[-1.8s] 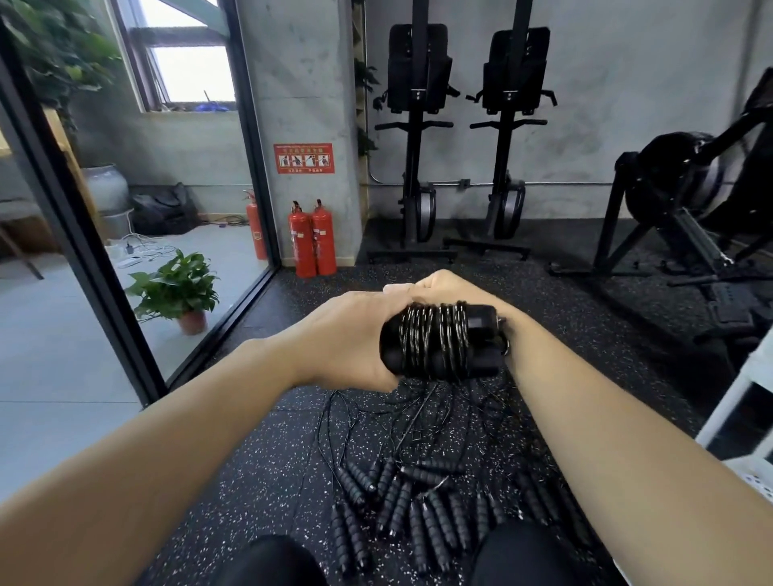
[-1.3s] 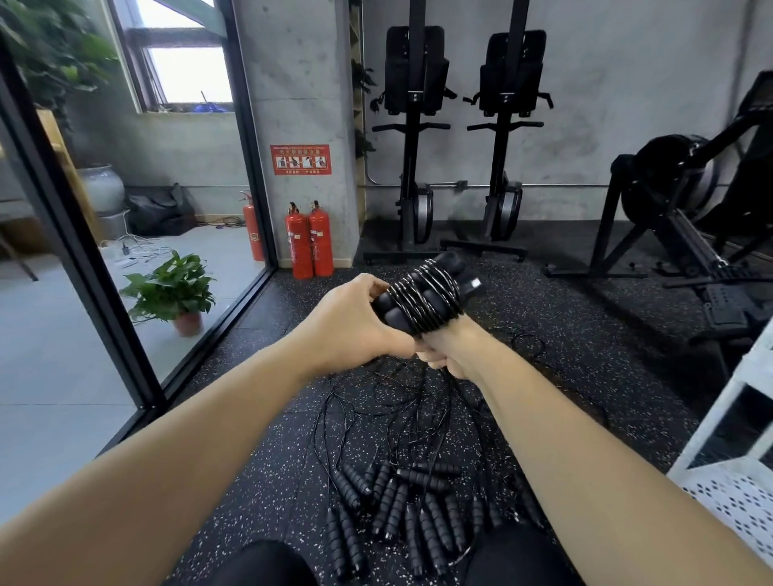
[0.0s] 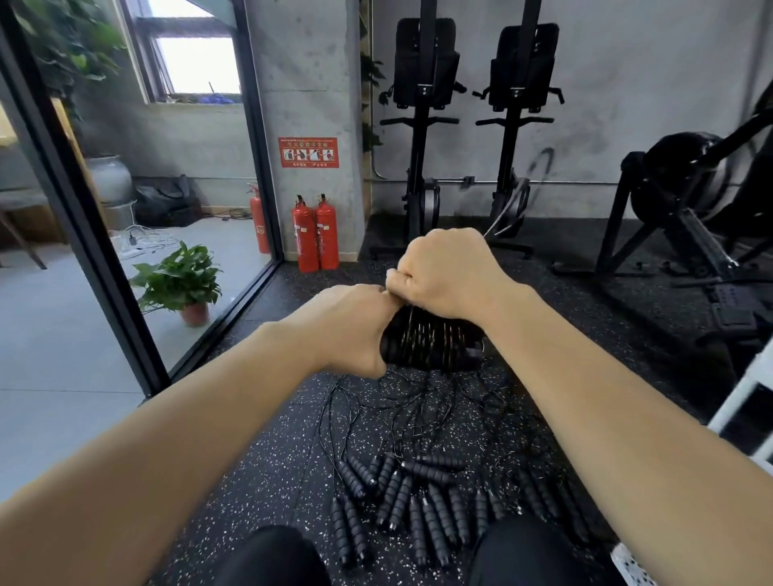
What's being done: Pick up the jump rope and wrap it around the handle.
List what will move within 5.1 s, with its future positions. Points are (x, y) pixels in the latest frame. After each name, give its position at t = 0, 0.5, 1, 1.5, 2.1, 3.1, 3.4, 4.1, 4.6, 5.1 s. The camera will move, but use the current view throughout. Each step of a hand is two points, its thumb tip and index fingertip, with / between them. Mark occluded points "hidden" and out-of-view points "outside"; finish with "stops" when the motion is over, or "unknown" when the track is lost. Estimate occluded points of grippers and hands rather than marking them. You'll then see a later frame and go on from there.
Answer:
black jump rope: (425, 340) (443, 337) (434, 286) (368, 280) (400, 353) (396, 286) (374, 277) (388, 312) (384, 328) (388, 330)
left hand: (391, 352)/(389, 324) (411, 369)/(410, 335) (415, 352)/(406, 326) (366, 322)/(342, 316) (383, 359)/(381, 327) (395, 341)/(401, 319) (381, 313)/(401, 313) (389, 332)/(416, 336) (389, 348)/(402, 348) (393, 359)/(390, 357)
right hand: (380, 262)/(425, 282) (404, 277)/(422, 302) (422, 320)/(427, 327) (402, 344)/(408, 353) (373, 324)/(395, 324) (394, 297)/(405, 326) (412, 286)/(399, 325) (403, 328)/(416, 337) (399, 348)/(394, 327) (396, 355)/(401, 367)

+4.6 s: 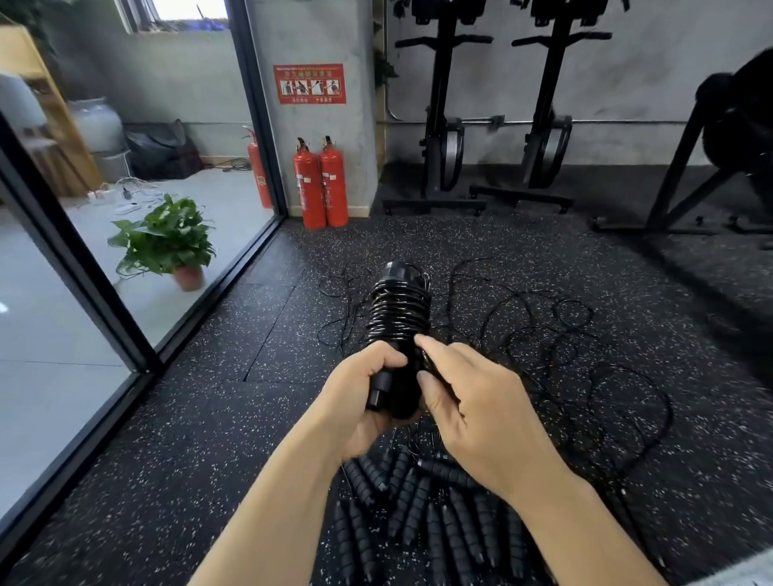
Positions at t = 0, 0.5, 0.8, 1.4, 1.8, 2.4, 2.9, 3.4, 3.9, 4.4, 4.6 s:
black jump rope: (397, 329) (404, 337) (394, 337) (386, 332) (395, 328) (402, 340) (400, 340) (398, 339) (420, 335) (435, 333) (444, 335)
left hand: (406, 358)/(426, 360) (412, 391)/(408, 378) (401, 385)/(423, 379) (394, 382)/(418, 378) (395, 350)/(414, 362) (407, 366)/(428, 384) (404, 355)/(425, 379) (398, 357)/(419, 380) (450, 362)/(448, 376) (454, 342)/(470, 364) (469, 350)/(454, 354)
right hand: (423, 371)/(413, 329) (418, 376)/(426, 397) (391, 378)/(392, 372) (391, 372)/(399, 368) (403, 364)/(412, 355) (411, 368)/(412, 352) (390, 378)/(408, 369) (412, 359)/(402, 354) (442, 341)/(437, 348) (464, 322)/(466, 336) (501, 335)/(493, 339)

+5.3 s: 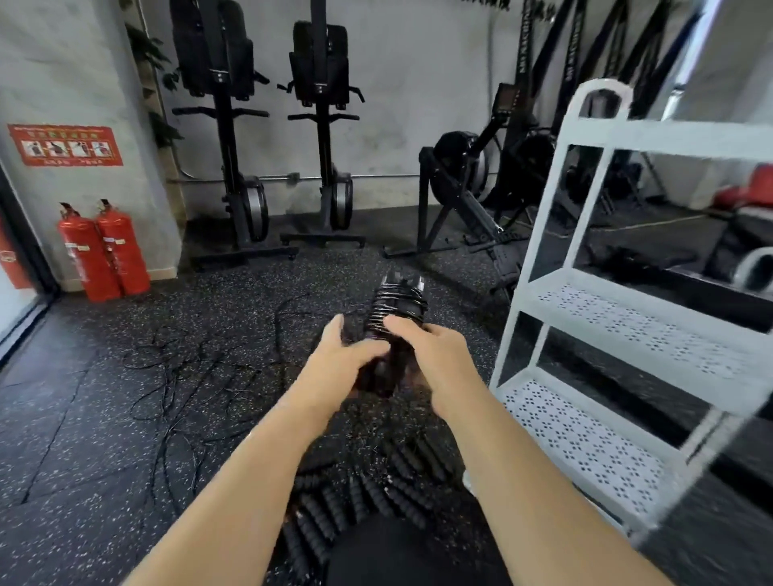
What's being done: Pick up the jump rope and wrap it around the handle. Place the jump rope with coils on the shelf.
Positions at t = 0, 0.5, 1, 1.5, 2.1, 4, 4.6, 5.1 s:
black jump rope: (393, 324) (575, 289) (573, 272) (558, 285) (574, 291) hidden hidden hidden
black jump rope: outside outside outside outside outside outside outside (170, 585)
left hand: (386, 341)/(351, 316) (540, 291)/(542, 299) (533, 277)/(512, 270) (506, 280)/(493, 275) (361, 312)/(357, 305) (184, 557)/(167, 558) (208, 562)/(171, 561) (186, 580)/(152, 581)
right hand: (383, 320)/(385, 332) (552, 288)/(548, 299) (569, 267)/(579, 274) (562, 272)/(572, 287) (388, 316)/(392, 319) (227, 497)/(224, 504) (218, 504)/(225, 502) (219, 503)/(226, 501)

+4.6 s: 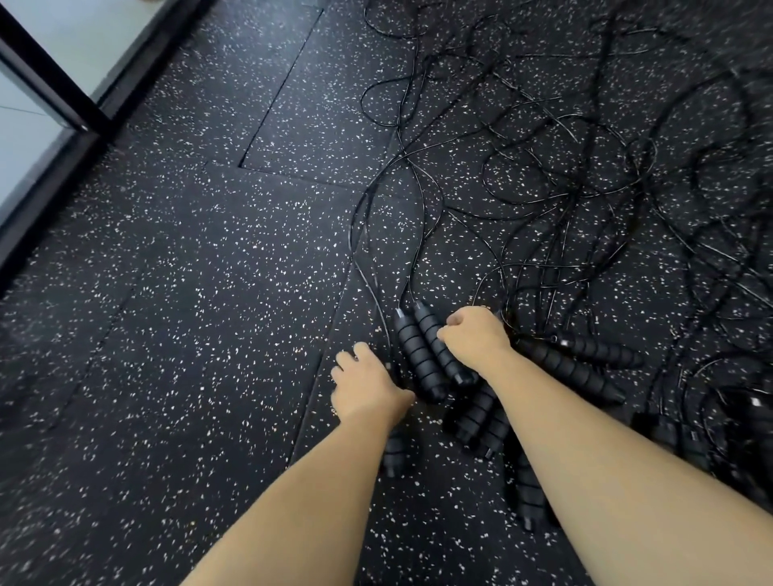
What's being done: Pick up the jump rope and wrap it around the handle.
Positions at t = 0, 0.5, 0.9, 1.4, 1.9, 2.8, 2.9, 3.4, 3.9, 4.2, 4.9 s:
black jump rope: (389, 423) (358, 386) (293, 340) hidden hidden hidden hidden hidden hidden hidden hidden
left hand: (407, 392)/(366, 356) (376, 392)/(341, 364) (335, 355)/(308, 305) (215, 247)/(268, 35) unknown
right hand: (445, 330)/(450, 325) (449, 332)/(454, 328) (470, 303)/(474, 302) (662, 265)/(689, 109) unknown

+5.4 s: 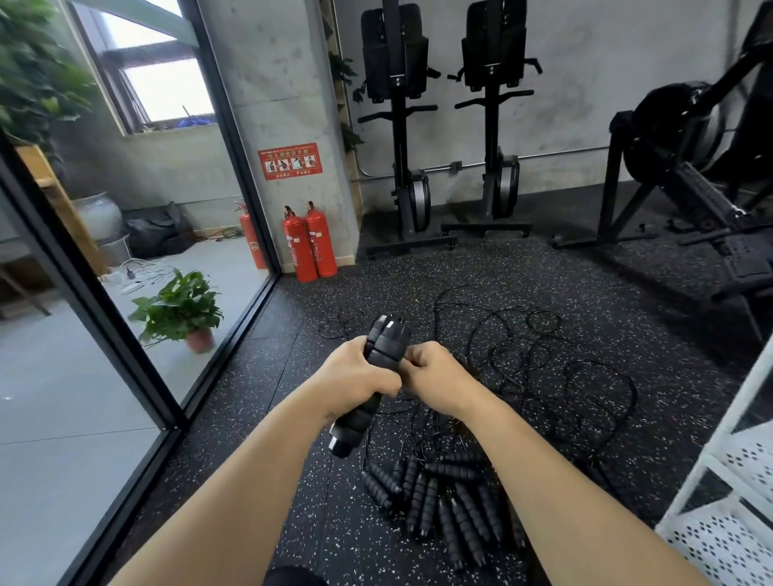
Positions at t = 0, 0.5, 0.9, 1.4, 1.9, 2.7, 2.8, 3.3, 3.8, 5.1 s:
black jump rope: (367, 384) (350, 354) (339, 348) (376, 326) (348, 328) (326, 335) (323, 333) (378, 345) (387, 356) (369, 340)
left hand: (394, 392)/(392, 369) (370, 360)/(356, 345) (355, 349)/(354, 307) (380, 344)/(377, 311) (369, 337)/(351, 320) (366, 345)/(342, 323) (358, 342)/(335, 320) (381, 372)/(385, 316) (378, 385)/(376, 341) (373, 363)/(355, 334)
right hand: (383, 361)/(385, 378) (430, 293)/(467, 326) (363, 266)/(401, 275) (364, 272)/(389, 297) (378, 322)/(365, 327) (381, 324)/(383, 347) (382, 325)/(395, 350) (343, 270)/(398, 283) (360, 287)/(420, 299) (368, 292)/(398, 301)

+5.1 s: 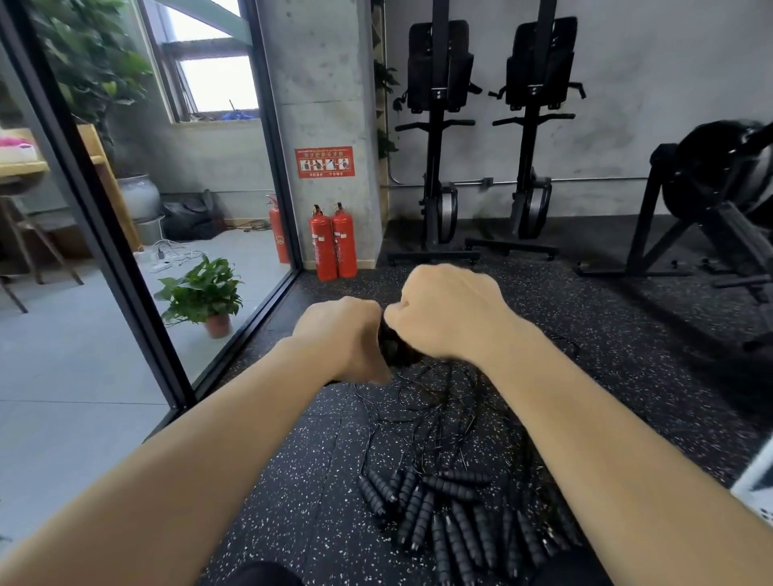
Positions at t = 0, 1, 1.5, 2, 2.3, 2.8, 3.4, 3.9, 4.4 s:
black jump rope: (386, 346) (415, 333) (398, 336) (386, 361) (380, 374) (418, 411) (440, 420) (369, 358) (361, 367)
left hand: (387, 369)/(373, 338) (441, 357)/(417, 344) (427, 367)/(398, 342) (402, 384)/(382, 375) (389, 397)/(371, 387) (408, 421)/(410, 397) (422, 429)/(425, 412) (375, 389)/(366, 373) (366, 393)/(352, 380)
right hand: (392, 298)/(421, 311) (439, 332)/(435, 348) (413, 330)/(407, 352) (422, 363)/(440, 391) (417, 380)/(438, 402) (417, 354)/(455, 378) (419, 378)/(434, 408) (411, 379)/(416, 408) (393, 380)/(415, 403)

